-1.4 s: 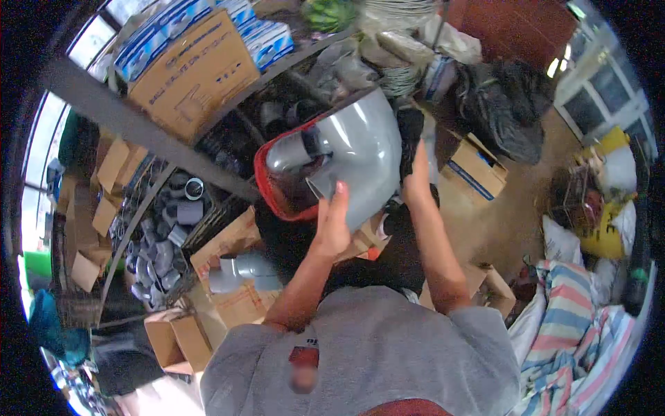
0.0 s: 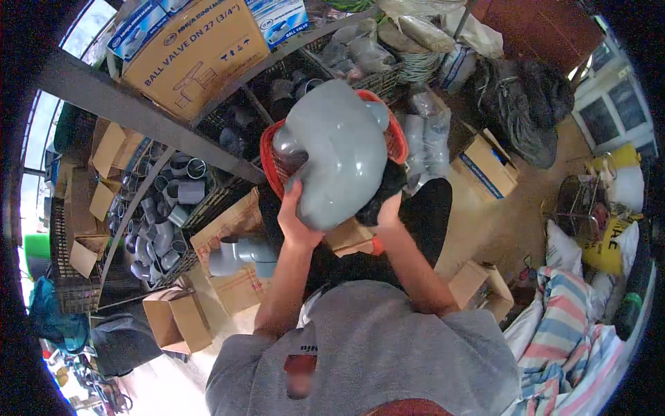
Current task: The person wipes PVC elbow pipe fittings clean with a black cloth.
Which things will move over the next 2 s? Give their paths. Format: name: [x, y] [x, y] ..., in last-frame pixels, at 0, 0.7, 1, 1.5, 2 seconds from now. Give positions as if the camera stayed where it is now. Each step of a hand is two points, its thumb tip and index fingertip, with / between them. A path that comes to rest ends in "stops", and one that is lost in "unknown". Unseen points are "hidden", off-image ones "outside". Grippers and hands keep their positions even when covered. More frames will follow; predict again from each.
large gray PVC elbow fitting: [338, 156] [378, 175] [370, 183] [398, 221] [311, 158]
black cloth: [386, 189] [407, 177] [415, 201] [400, 214] [391, 222]
left hand: [295, 182]/[316, 166] [397, 203]/[364, 134] [357, 204]/[338, 125] [405, 272]/[409, 211] [332, 165]/[297, 123]
right hand: [385, 167]/[368, 156] [437, 155]/[444, 123] [421, 169]/[410, 139] [412, 223]/[399, 209] [406, 201]/[380, 199]

